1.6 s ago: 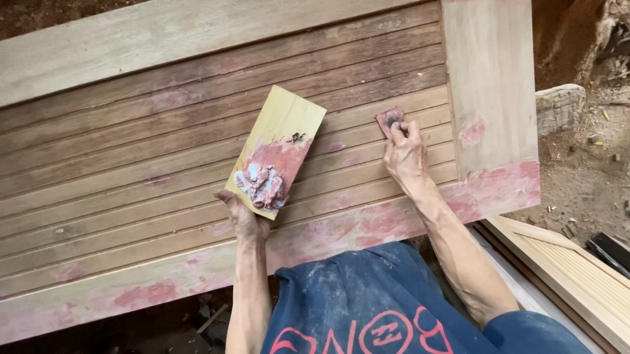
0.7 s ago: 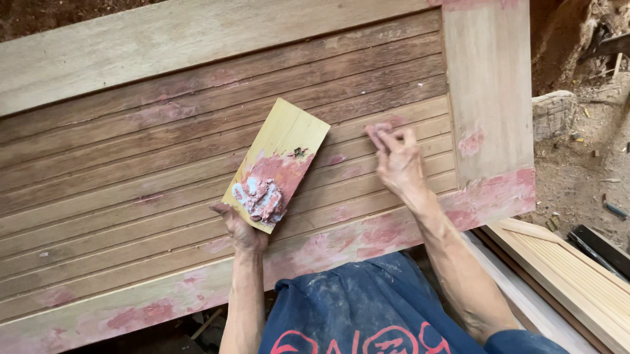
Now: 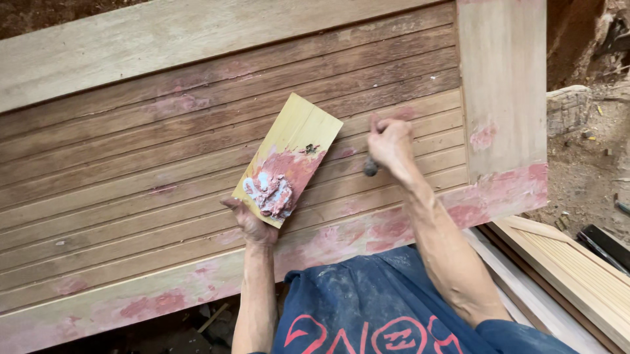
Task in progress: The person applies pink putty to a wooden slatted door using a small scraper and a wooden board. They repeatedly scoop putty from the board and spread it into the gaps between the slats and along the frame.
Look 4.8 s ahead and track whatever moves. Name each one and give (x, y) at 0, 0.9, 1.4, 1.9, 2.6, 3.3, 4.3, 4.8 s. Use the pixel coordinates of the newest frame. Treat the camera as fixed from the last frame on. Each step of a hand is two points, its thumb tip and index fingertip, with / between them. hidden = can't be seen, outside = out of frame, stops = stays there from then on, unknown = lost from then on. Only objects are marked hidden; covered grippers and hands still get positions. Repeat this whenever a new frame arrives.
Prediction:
wooden board with pink putty: (287, 159) (303, 183) (287, 189) (230, 219) (229, 256) (280, 235) (59, 316) (130, 327)
small putty scraper with dark handle: (373, 143) (417, 145) (424, 144) (378, 159) (396, 150) (315, 248) (134, 313) (180, 328)
left hand: (219, 199)/(256, 167) (238, 225)/(271, 187) (223, 240)/(253, 197) (175, 296)/(203, 232) (199, 332)/(209, 267) (234, 287)/(256, 241) outside/(48, 330) outside/(118, 337)
right hand: (371, 127)/(373, 133) (417, 156)/(415, 140) (423, 140)/(423, 134) (374, 160)/(363, 143) (408, 160)/(393, 151) (317, 255)/(308, 250) (164, 310)/(132, 320) (205, 324)/(188, 330)

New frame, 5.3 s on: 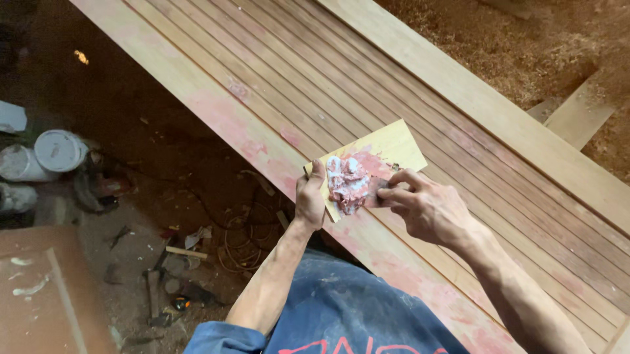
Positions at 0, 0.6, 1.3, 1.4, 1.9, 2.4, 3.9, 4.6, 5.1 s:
wooden board with pink putty: (365, 169) (288, 82) (283, 76) (283, 77) (289, 108) (227, 139) (178, 129) (173, 123) (191, 105)
small putty scraper with dark handle: (382, 193) (384, 62) (361, 39) (345, 53) (368, 139) (333, 164) (244, 93) (253, 106) (307, 119)
left hand: (315, 160)/(340, 162) (249, 91)/(266, 103) (248, 89)/(266, 91) (248, 88)/(265, 90) (252, 124)/(272, 123) (181, 171)/(207, 156) (135, 157)/(161, 147) (126, 144)/(151, 134) (138, 118)/(169, 111)
right hand: (391, 208)/(379, 195) (391, 72)/(382, 65) (368, 45)/(362, 41) (348, 60)/(343, 52) (365, 127)/(362, 126) (329, 153)/(326, 153) (253, 105)/(245, 103) (259, 112)/(253, 112) (299, 116)/(305, 112)

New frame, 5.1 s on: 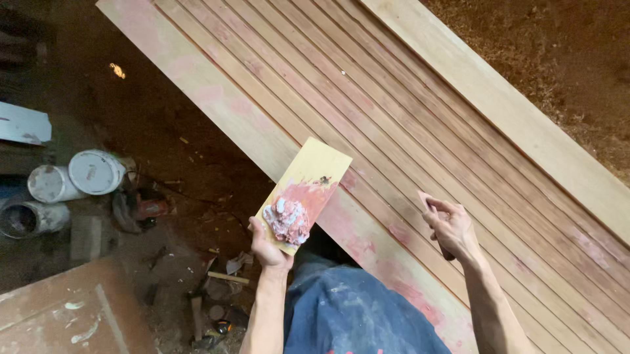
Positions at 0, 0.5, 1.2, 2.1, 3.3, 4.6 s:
wooden board with pink putty: (302, 195) (288, 112) (278, 93) (298, 78) (156, 107) (88, 82)
small putty scraper with dark handle: (432, 216) (368, 145) (357, 121) (329, 119) (210, 35) outside
left hand: (249, 217)/(274, 197) (232, 114)/(260, 110) (224, 77)/(253, 89) (251, 75)/(276, 81) (110, 137)/(141, 119) (44, 113)/(79, 103)
right hand: (425, 215)/(426, 203) (365, 141)/(376, 133) (356, 117)/(366, 112) (325, 130)/(328, 114) (213, 40)/(206, 30) outside

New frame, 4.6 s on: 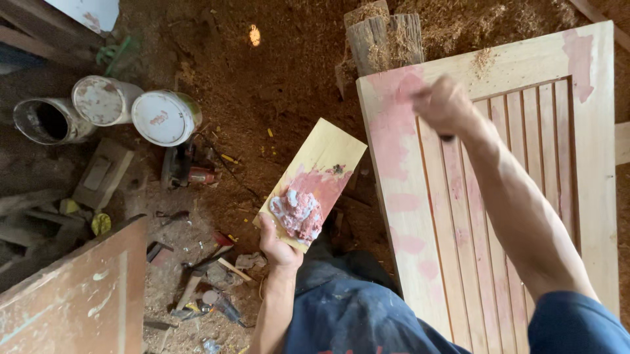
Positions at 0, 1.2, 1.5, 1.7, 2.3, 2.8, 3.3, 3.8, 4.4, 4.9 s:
wooden board with pink putty: (311, 184) (330, 174) (338, 169) (334, 129) (295, 33) (295, 32) (297, 28) (294, 34) (305, 33) (310, 54)
small putty scraper with dark handle: (433, 113) (356, 216) (359, 198) (386, 156) (429, 63) (434, 87) (419, 73) (470, 37) (491, 35) (596, 66)
left hand: (259, 212)/(280, 187) (268, 192)/(292, 173) (279, 181)/(301, 163) (274, 139)/(302, 127) (233, 46)/(259, 50) (235, 42)/(257, 52) (237, 39)/(261, 48) (234, 42)/(256, 50) (244, 37)/(265, 45) (251, 52)/(278, 58)
right hand: (423, 102)/(415, 102) (373, 231)/(353, 220) (374, 219)/(353, 203) (412, 178)/(378, 164) (423, 67)/(415, 63) (433, 86)/(428, 98) (423, 72)/(403, 88) (461, 53)/(455, 68) (504, 44)/(488, 34) (586, 51)/(590, 43)

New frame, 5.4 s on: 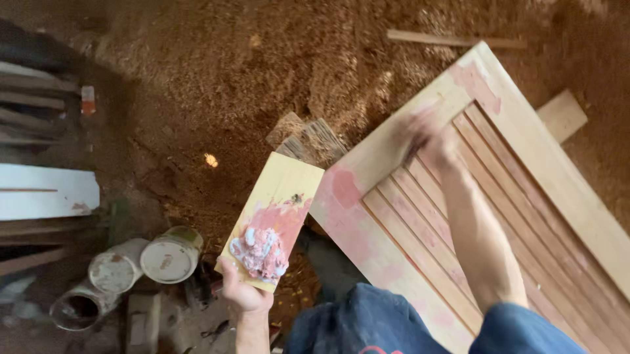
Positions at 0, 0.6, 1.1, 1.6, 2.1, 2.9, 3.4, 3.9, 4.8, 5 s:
wooden board with pink putty: (271, 221) (286, 201) (252, 200) (253, 157) (270, 136) (275, 142) (274, 144) (278, 143) (284, 138) (280, 128)
small putty scraper with dark handle: (417, 141) (420, 158) (368, 138) (368, 124) (379, 123) (371, 135) (382, 134) (399, 98) (310, 151) (334, 134)
left hand: (217, 258)/(243, 228) (232, 236)/(272, 215) (205, 238)/(233, 213) (209, 188)/(233, 177) (235, 166)/(260, 162) (243, 171)/(261, 163) (242, 171)/(261, 164) (242, 170)/(263, 164) (248, 155)/(271, 154) (247, 147)/(270, 144)
right hand: (425, 123)/(417, 127) (418, 152)/(412, 146) (381, 153)/(366, 141) (380, 118)/(357, 128) (390, 116)/(377, 130) (366, 138)/(352, 148) (388, 130)/(380, 135) (392, 114)/(390, 123) (329, 161)/(305, 153) (354, 135)/(329, 141)

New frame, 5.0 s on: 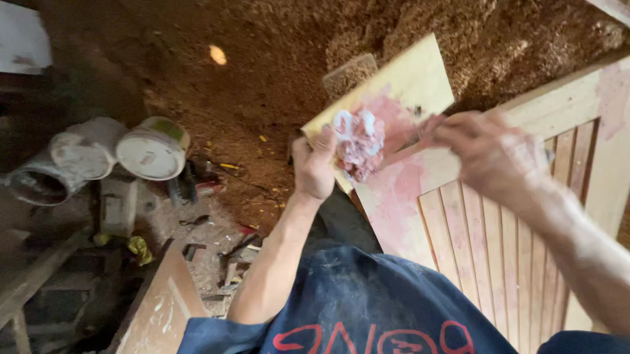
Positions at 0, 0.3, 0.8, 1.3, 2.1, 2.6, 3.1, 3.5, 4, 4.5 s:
wooden board with pink putty: (378, 112) (349, 102) (342, 112) (349, 115) (350, 118) (355, 114) (351, 115) (355, 121) (357, 126) (348, 128)
small putty scraper with dark handle: (438, 134) (462, 142) (462, 133) (504, 110) (523, 113) (502, 119) (480, 117) (523, 100) (464, 125) (481, 116)
left hand: (327, 131)/(350, 123) (302, 128)/(324, 108) (296, 145)/(316, 126) (300, 147)/(317, 134) (301, 151)/(319, 136) (307, 146)/(325, 133) (305, 147)/(325, 131) (308, 152)/(326, 138) (309, 158)/(326, 143) (299, 162)/(316, 146)
right hand: (468, 151)/(426, 139) (459, 148)/(446, 136) (488, 134)/(455, 134) (497, 130)/(471, 133) (503, 131)/(490, 131) (493, 126)/(475, 127) (491, 124)/(452, 133) (518, 121)/(494, 125) (464, 136)/(443, 141) (482, 124)/(450, 125)

